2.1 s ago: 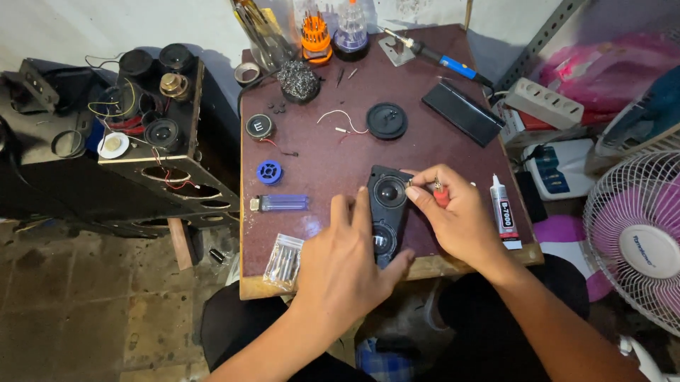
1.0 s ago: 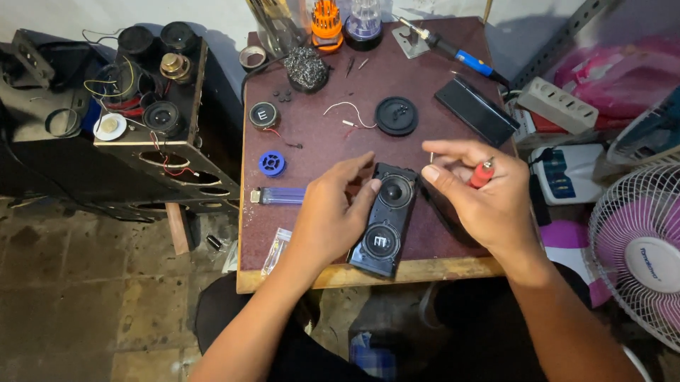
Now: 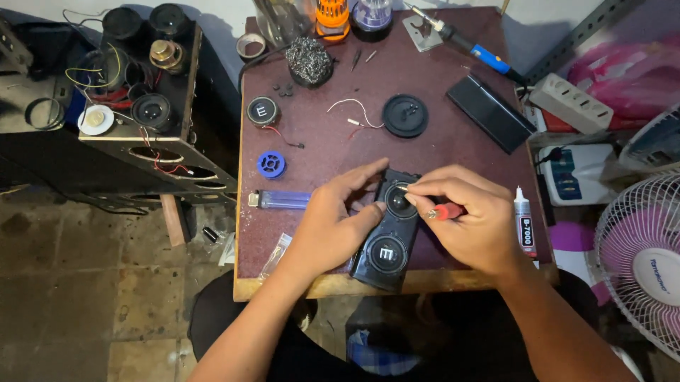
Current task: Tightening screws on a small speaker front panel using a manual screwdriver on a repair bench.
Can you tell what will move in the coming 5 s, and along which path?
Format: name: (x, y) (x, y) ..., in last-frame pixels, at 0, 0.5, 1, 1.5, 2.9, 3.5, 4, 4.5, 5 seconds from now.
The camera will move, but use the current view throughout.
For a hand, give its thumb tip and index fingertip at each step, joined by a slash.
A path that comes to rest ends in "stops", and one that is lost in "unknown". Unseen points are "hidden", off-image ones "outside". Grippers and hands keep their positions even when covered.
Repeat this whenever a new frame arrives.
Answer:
red-handled screwdriver: (446, 211) (441, 215) (430, 219) (429, 212) (438, 193) (441, 196) (437, 205) (440, 202) (438, 198)
left hand: (381, 206)/(388, 160) (382, 207)/(387, 161) (402, 212)/(386, 160) (389, 203)/(387, 160) (389, 196)/(409, 178) (389, 201)/(401, 165) (392, 209)/(395, 150) (395, 205)/(397, 159) (391, 198)/(398, 161)
right hand: (411, 187)/(407, 190) (409, 188)/(405, 193) (414, 196)/(402, 205) (417, 193)/(398, 199) (400, 202)/(412, 192) (399, 202)/(408, 192) (410, 195)/(407, 195) (413, 193)/(406, 195) (404, 197)/(404, 194)

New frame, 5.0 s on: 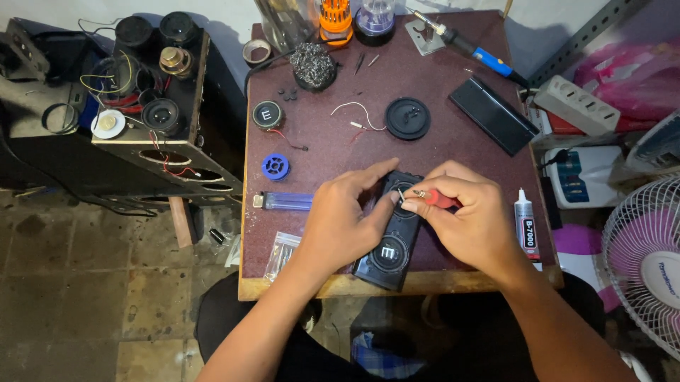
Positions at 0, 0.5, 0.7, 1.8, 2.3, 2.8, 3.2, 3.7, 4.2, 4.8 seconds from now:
red-handled screwdriver: (439, 198) (439, 200) (435, 206) (452, 214) (441, 216) (437, 218) (433, 218) (442, 203) (441, 189) (444, 183)
left hand: (392, 199)/(399, 162) (394, 199)/(398, 162) (396, 200)/(398, 161) (376, 197)/(392, 156) (374, 198)/(392, 157) (377, 198)/(393, 157) (381, 200)/(393, 156) (401, 206)/(397, 154) (394, 205)/(397, 160) (399, 203)/(417, 186)
right hand: (405, 198)/(405, 195) (409, 197)/(405, 192) (411, 199)/(408, 193) (418, 192)/(421, 187) (411, 190)/(416, 189) (412, 194)/(415, 195) (410, 195)/(413, 196) (411, 198)/(409, 193) (408, 201)/(413, 188) (407, 201)/(420, 187)

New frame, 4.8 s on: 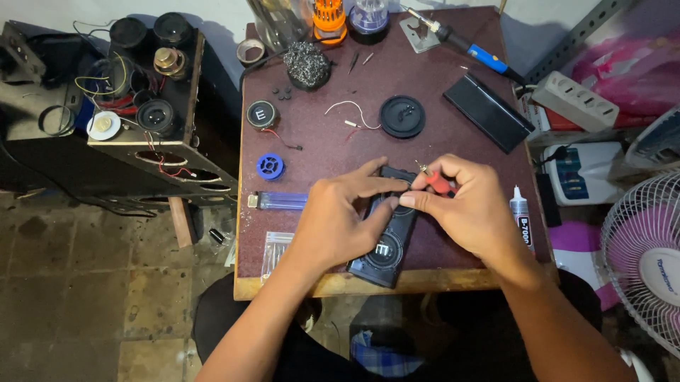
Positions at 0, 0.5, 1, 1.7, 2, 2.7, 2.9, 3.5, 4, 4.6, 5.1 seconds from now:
red-handled screwdriver: (438, 181) (438, 178) (438, 179) (439, 188) (439, 190) (440, 186) (439, 187) (439, 186) (419, 170) (405, 168) (410, 166)
left hand: (392, 201)/(409, 185) (392, 203)/(409, 187) (393, 208)/(396, 166) (395, 205)/(394, 162) (394, 204)/(393, 162) (396, 204)/(395, 161) (397, 204)/(396, 161) (398, 204)/(392, 158) (392, 207)/(372, 121) (392, 213)/(373, 115) (395, 211)/(378, 118)
right hand: (401, 199)/(414, 186) (402, 198)/(415, 185) (403, 199)/(415, 186) (407, 199)/(407, 187) (406, 194)/(406, 186) (405, 192)/(407, 185) (405, 194)/(405, 187) (417, 188)/(403, 181) (400, 185)/(414, 190) (403, 175)/(411, 185) (396, 178)/(408, 182)

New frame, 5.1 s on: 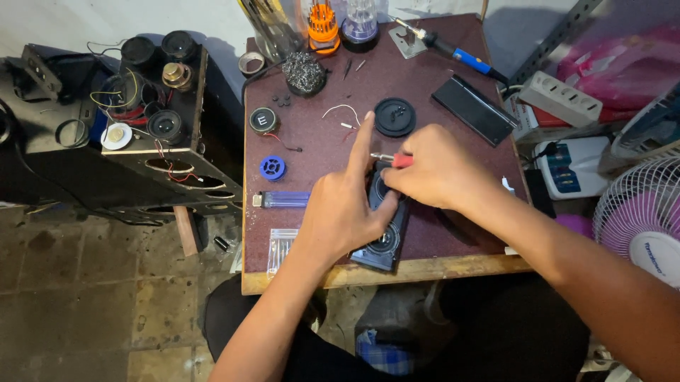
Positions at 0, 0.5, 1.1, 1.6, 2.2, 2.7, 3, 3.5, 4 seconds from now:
red-handled screwdriver: (403, 160) (455, 159) (415, 155) (398, 159) (394, 156) (391, 154) (389, 153) (397, 147) (395, 150)
left hand: (390, 200)/(370, 114) (397, 194)/(386, 155) (395, 188)/(384, 155) (395, 188)/(383, 156) (389, 191)/(384, 154) (394, 189)/(386, 160) (393, 188)/(385, 159) stops
right hand: (390, 172)/(402, 176) (424, 163)/(426, 166) (407, 165)/(401, 150) (396, 165)/(393, 158) (376, 168)/(381, 159) (385, 163)/(390, 165) (392, 157)/(391, 163) (390, 156)/(392, 153) (392, 158)/(395, 155)

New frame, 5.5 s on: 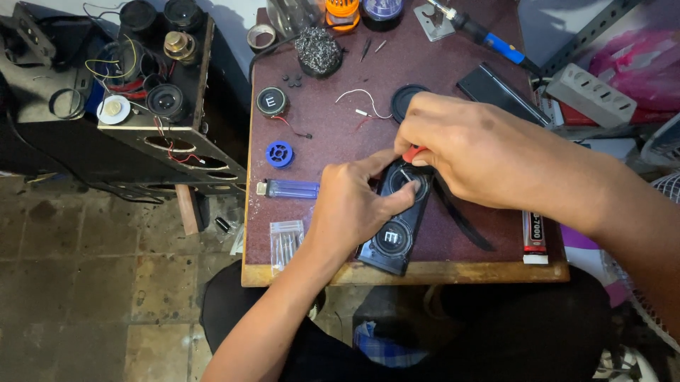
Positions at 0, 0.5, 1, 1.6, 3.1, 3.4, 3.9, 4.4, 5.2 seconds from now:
right hand: (421, 151)/(410, 158) (404, 160)/(431, 151) (396, 154)/(419, 146) (405, 155)/(410, 158) (400, 152)/(423, 148) (412, 154)/(412, 155) (407, 168)/(406, 154) (403, 155)/(413, 147) (412, 157)/(405, 154)

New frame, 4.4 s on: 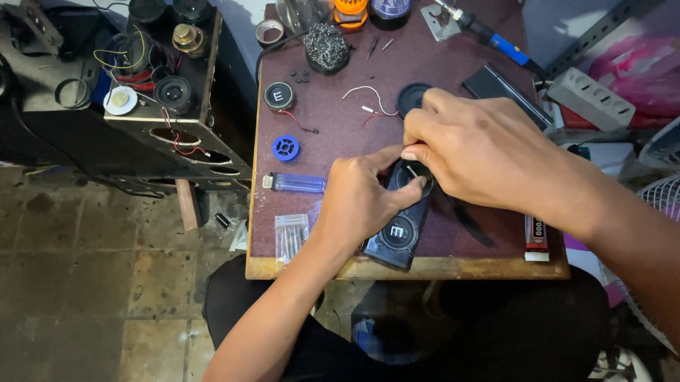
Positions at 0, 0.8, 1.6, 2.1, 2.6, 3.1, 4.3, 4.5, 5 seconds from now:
red-handled screwdriver: (414, 149) (415, 147) (414, 149) (419, 148) (426, 143) (435, 138) (483, 126) (481, 124) (498, 165)
right hand: (411, 149)/(421, 142) (420, 151)/(414, 149) (415, 158)/(411, 144) (425, 149)/(417, 150) (420, 151)/(416, 152) (431, 145)/(421, 149) (469, 137)/(484, 103) (470, 135)/(484, 103) (457, 169)/(459, 166)

